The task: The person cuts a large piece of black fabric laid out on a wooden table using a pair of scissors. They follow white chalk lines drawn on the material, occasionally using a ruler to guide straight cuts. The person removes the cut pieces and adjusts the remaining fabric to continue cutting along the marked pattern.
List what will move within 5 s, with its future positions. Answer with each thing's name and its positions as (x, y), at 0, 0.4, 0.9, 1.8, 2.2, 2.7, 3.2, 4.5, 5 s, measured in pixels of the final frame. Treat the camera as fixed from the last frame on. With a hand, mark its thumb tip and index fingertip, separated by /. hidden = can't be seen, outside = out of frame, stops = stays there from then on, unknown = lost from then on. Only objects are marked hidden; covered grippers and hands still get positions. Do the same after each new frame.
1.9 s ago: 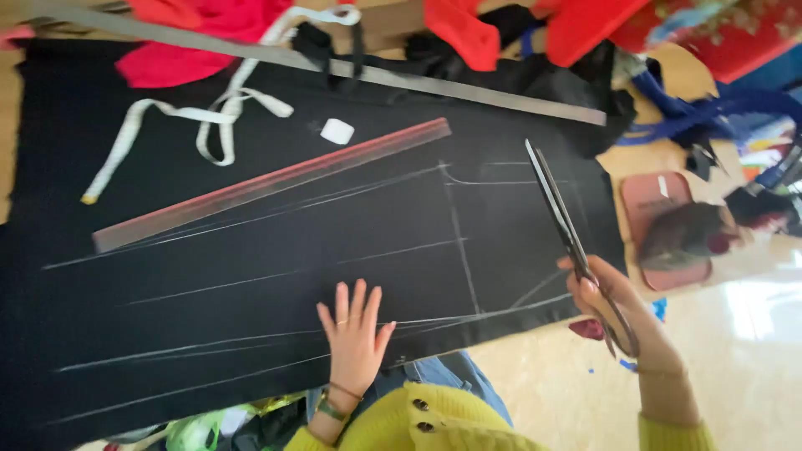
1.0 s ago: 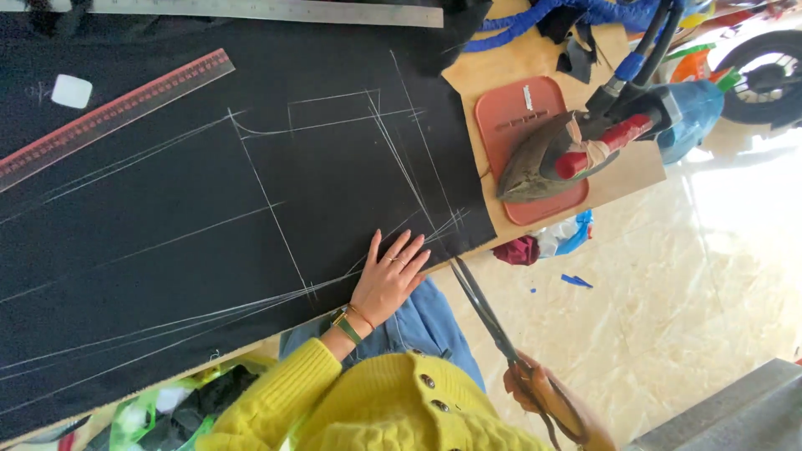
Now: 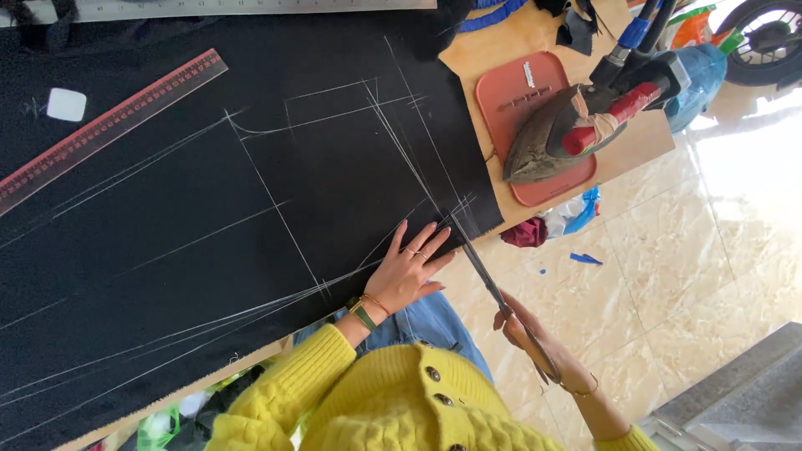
large tailor's scissors: (504, 308) (498, 295) (499, 290) (481, 259) (466, 234) (453, 214) (446, 207) (438, 187) (414, 209)
black fabric with chalk lines: (219, 207) (219, 207) (219, 207) (219, 207) (219, 207) (219, 207) (219, 207) (219, 207) (162, 226)
left hand: (444, 287)/(455, 253) (443, 289)/(453, 246) (446, 284)/(449, 246) (451, 281)/(454, 248) (450, 282)/(454, 247) (451, 282)/(453, 249) (449, 282)/(453, 249) (445, 281)/(449, 243) (374, 296)/(324, 237)
right hand: (512, 321)/(493, 293) (505, 308)/(483, 293) (502, 296)/(484, 308) (480, 254)/(479, 280) (464, 231)/(463, 253) (451, 212)/(452, 235) (442, 209)/(450, 231) (436, 189)/(437, 212) (426, 210)/(401, 223)

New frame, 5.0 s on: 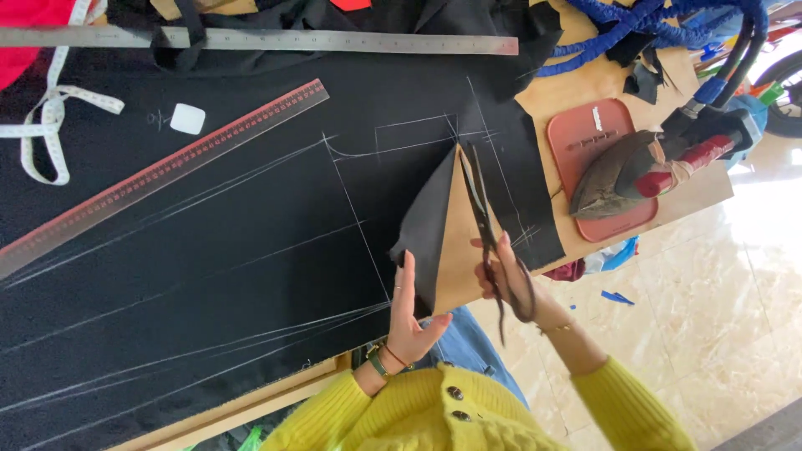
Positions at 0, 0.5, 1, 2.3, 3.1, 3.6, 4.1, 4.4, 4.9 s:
large tailor's scissors: (486, 233) (450, 197) (439, 193) (781, 137) (776, 48) (763, 70) (620, 204) (628, 206) (638, 223)
black fabric with chalk lines: (282, 232) (275, 227) (271, 225) (349, 230) (349, 230) (349, 230) (349, 230) (349, 230) (403, 237)
steam iron with red handle: (642, 170) (642, 170) (642, 170) (655, 164) (685, 112) (676, 137) stops
salmon-red iron rest mat: (601, 169) (601, 169) (601, 169) (601, 169) (633, 155) (630, 176) stops
left hand: (451, 312)/(408, 253) (437, 317)/(397, 251) (427, 313)/(393, 247) (564, 269)/(557, 243) (607, 187)/(593, 178) (490, 285)/(492, 271) (481, 314)/(481, 292) (500, 289)/(502, 280) (512, 260)/(517, 270)
right hand: (502, 235)/(469, 245) (456, 194)/(438, 211) (447, 189)/(433, 213) (708, 146)/(715, 152) (713, 76)/(731, 74) (740, 64)/(754, 66) (628, 191)/(602, 203) (646, 199)/(610, 201) (661, 193)/(621, 210)

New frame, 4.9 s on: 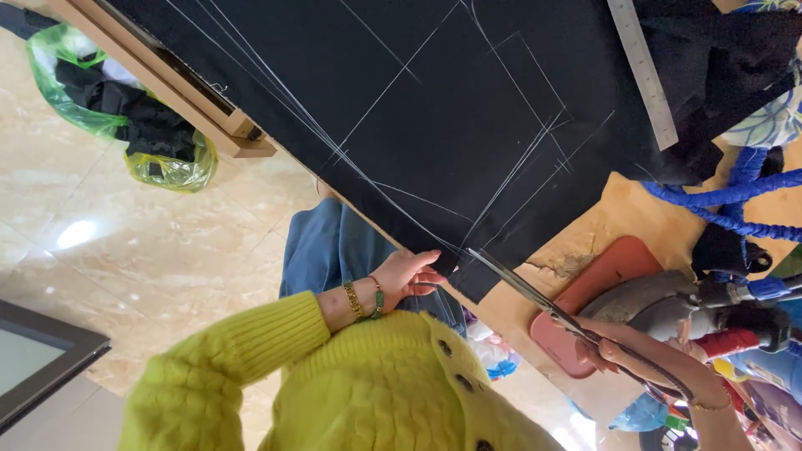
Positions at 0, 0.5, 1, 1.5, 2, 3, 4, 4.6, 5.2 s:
large tailor's scissors: (570, 323) (541, 314) (513, 300) (584, 313) (595, 102) (591, 109) stops
black fabric with chalk lines: (414, 100) (416, 103) (425, 106) (380, 46) stops
translucent red ruler: outside outside outside outside outside outside outside (283, 210) (273, 197)
white square tailor's chalk: hidden hidden hidden hidden hidden outside outside (390, 272) (479, 267)
left hand: (440, 251)/(431, 263) (442, 258)/(434, 272) (444, 264)/(434, 278) (443, 281)/(437, 289) (411, 245)/(417, 239) (220, 144)/(218, 109) (228, 150)/(228, 125) (279, 211)/(293, 210) (284, 201)/(278, 187)
right hand: (599, 340)/(553, 319) (549, 333)/(520, 305) (519, 327)/(494, 285) (620, 337)/(592, 280) (572, 132)/(614, 95) outside outside (385, 269)/(390, 263) (479, 266)/(485, 258)

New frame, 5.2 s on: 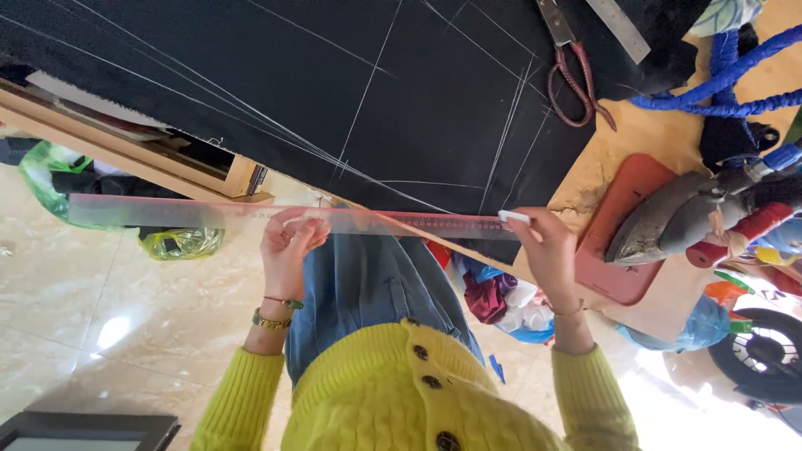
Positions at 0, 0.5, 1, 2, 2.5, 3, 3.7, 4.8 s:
translucent red ruler: (301, 219) (274, 203) (255, 185) (244, 157) (241, 154) (237, 144) (281, 182) outside
white square tailor's chalk: (514, 218) (491, 215) (485, 214) (450, 201) (472, 181) (454, 203) (394, 250) outside
left hand: (312, 220)/(302, 209) (299, 209)/(288, 195) (296, 200)/(286, 186) (304, 183)/(294, 176) (302, 178)/(294, 172) (305, 176)/(296, 172) (309, 203)/(301, 199) (318, 213)/(339, 207)
right hand: (511, 220)/(514, 211) (488, 219)/(490, 217) (482, 219)/(483, 222) (451, 213)/(450, 214) (467, 195)/(467, 193) (457, 214)/(455, 214) (384, 258)/(392, 254) outside/(625, 7)

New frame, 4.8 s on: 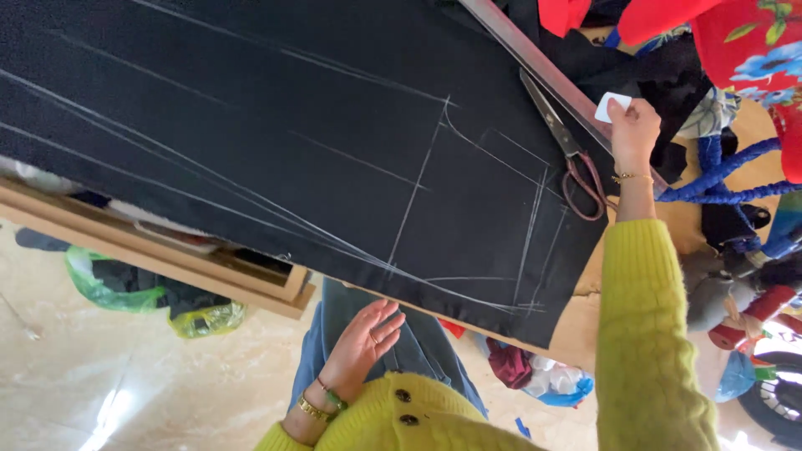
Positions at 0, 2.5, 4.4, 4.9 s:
large tailor's scissors: (569, 150) (588, 343) (562, 344) (545, 327)
black fabric with chalk lines: (313, 144) (457, 199) stops
translucent red ruler: (551, 78) (571, 94) stops
left hand: (374, 311)/(388, 302) (504, 318)/(505, 335) stops
right hand: (610, 102)/(617, 117) (593, 365)/(555, 332) (576, 357)/(563, 361) (547, 331)/(551, 341)

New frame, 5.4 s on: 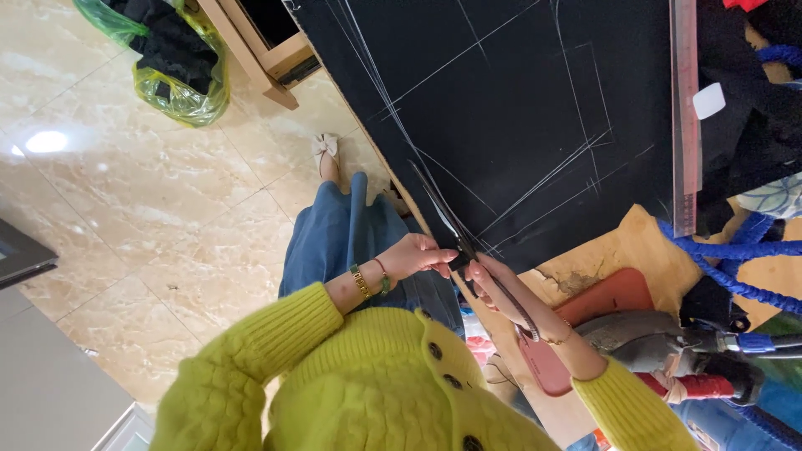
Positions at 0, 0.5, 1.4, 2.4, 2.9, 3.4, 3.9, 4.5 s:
large tailor's scissors: (467, 248) (449, 223) (432, 199) (403, 147) (395, 128) (380, 98) (362, 53) (357, 50)
black fabric with chalk lines: (495, 94) (489, 87) (478, 54) (480, 37) (483, 36) (482, 34) (484, 29) outside
left hand: (460, 256)/(446, 269) (448, 256)/(434, 267) (431, 258)/(419, 271) (417, 250)/(398, 256) (411, 249)/(391, 252) (407, 249)/(386, 247) (403, 246)/(382, 247) (309, 163)/(308, 162)
right hand: (472, 263)/(465, 273) (460, 239)/(453, 252) (430, 209)/(433, 234) (401, 146)/(400, 175) (394, 128)/(396, 162) (372, 90)/(380, 131) (352, 45)/(362, 93) (355, 41)/(362, 88)

